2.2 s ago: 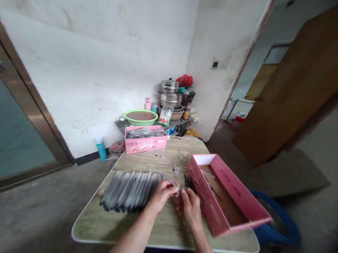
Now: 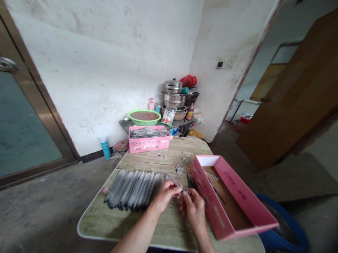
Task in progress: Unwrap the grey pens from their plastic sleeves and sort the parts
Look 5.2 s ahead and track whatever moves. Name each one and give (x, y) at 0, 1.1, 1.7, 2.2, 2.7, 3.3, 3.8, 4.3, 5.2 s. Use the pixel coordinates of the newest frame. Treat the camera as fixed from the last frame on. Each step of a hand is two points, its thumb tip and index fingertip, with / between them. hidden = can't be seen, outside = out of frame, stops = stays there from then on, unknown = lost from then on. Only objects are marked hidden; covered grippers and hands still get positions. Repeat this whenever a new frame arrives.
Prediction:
translucent grey pen: (176, 183) (189, 182) (190, 180) (185, 180) (178, 182) (177, 182) (175, 182) (177, 184) (173, 186)
left hand: (181, 189)/(182, 187) (183, 191)/(186, 192) (182, 178)/(185, 177) (173, 168)/(173, 164) (166, 168)/(166, 165) (168, 169)/(168, 165) (168, 169)/(167, 167) (170, 170)/(169, 167) (170, 171)/(168, 166)
right hand: (185, 191)/(183, 197) (194, 192)/(191, 200) (197, 193)/(193, 200) (194, 193)/(191, 202) (187, 195)/(185, 202) (186, 196)/(184, 201) (182, 196)/(181, 205) (185, 196)/(183, 207) (178, 199)/(178, 212)

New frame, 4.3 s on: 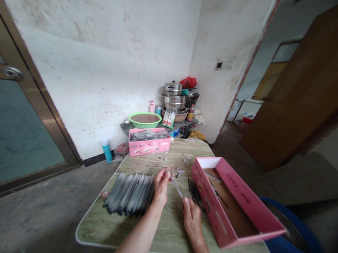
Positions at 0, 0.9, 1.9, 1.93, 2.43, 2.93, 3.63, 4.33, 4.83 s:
translucent grey pen: (177, 188) (173, 190) (161, 196) (161, 196) hidden hidden hidden hidden hidden
bunch of grey pens: (130, 193) (130, 193) (139, 195) (139, 195) (142, 188) (140, 176) (138, 171) stops
left hand: (169, 173)/(169, 170) (170, 174)/(168, 169) (125, 182)/(119, 178) (127, 181)/(120, 178) (144, 173)/(142, 165) unknown
right hand: (185, 200)/(184, 211) (178, 203)/(179, 217) (158, 194)/(162, 203) (157, 194)/(161, 204) (144, 195)/(145, 203) (141, 185)/(137, 186) (136, 190)/(133, 188) (173, 202)/(170, 207) (184, 211)/(182, 222)

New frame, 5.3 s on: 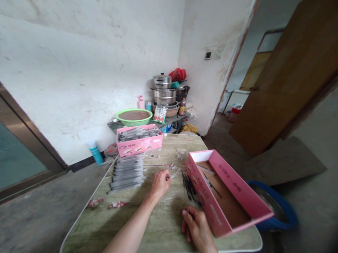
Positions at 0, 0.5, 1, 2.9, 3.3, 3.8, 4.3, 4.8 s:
translucent grey pen barrel: hidden hidden hidden hidden hidden (186, 180) (184, 189) (184, 182)
thin black ink refill: hidden hidden (183, 184) (171, 189) (170, 188) (169, 183) (167, 182) (167, 192)
left hand: (169, 179)/(171, 179) (167, 180)/(171, 179) (166, 174)/(167, 173) (166, 173)/(167, 177) (166, 172)/(166, 176) (161, 170)/(163, 172) (161, 169)/(162, 172) (167, 174)/(170, 176)
right hand: (183, 209)/(182, 218) (200, 203)/(194, 205) (190, 196)/(188, 201) unknown

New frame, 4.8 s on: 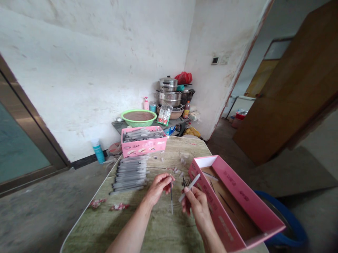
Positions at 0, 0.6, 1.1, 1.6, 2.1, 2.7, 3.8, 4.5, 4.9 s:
translucent grey pen barrel: (190, 188) (189, 177) (187, 177) (182, 174) (170, 172) (174, 180) (166, 176) stops
thin black ink refill: (172, 197) (169, 210) (167, 210) (168, 206) (170, 195) (175, 194) hidden hidden hidden
left hand: (172, 178)/(174, 181) (180, 194)/(178, 197) (180, 192)/(180, 184) (178, 189)/(180, 189) (171, 179)/(173, 178) (175, 181)/(178, 188) (170, 176)/(170, 177) stops
right hand: (186, 188)/(184, 196) (186, 176)/(186, 185) (183, 176)/(184, 187) (180, 179)/(182, 190) (168, 204)/(169, 214) (175, 200)/(175, 209) (186, 186)/(184, 189) (178, 185)/(179, 186) (176, 184)/(177, 186)

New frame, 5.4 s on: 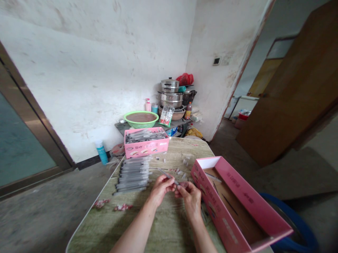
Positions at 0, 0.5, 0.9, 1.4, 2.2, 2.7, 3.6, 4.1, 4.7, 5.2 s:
translucent grey pen barrel: (170, 179) (173, 181) (173, 181) (174, 181) (174, 182) (175, 184) (183, 183) (176, 182) stops
left hand: (174, 179)/(173, 179) (175, 181)/(174, 180) (174, 181)/(174, 179) (174, 181)/(174, 180) (176, 183)/(175, 182) (179, 190)/(179, 187) unknown
right hand: (179, 185)/(180, 186) (184, 182)/(179, 192) (183, 184)/(180, 192) (182, 185)/(180, 191) (181, 187)/(179, 195) (184, 192)/(178, 203) (188, 194)/(187, 205) (184, 196)/(183, 206) (184, 196)/(182, 204) (182, 196)/(181, 205)

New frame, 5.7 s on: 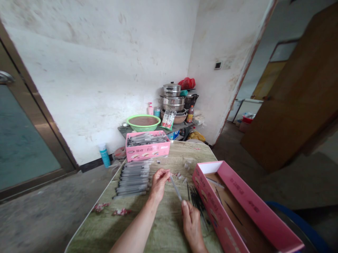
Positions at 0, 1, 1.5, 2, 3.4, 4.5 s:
translucent grey pen barrel: (176, 188) (152, 178) hidden hidden hidden hidden
translucent grey pen barrel: (215, 183) (215, 183) (215, 183) (215, 183) (215, 183) (193, 231)
left hand: (170, 173)/(169, 172) (154, 173)/(151, 170) (136, 169)/(141, 163) (146, 181)/(152, 176) (172, 189)/(177, 187) (188, 201)/(186, 197)
right hand: (184, 203)/(183, 216) (182, 203)/(181, 213) (182, 203)/(182, 214) (181, 203)/(184, 216) (232, 193)/(235, 201) (193, 241)/(195, 251)

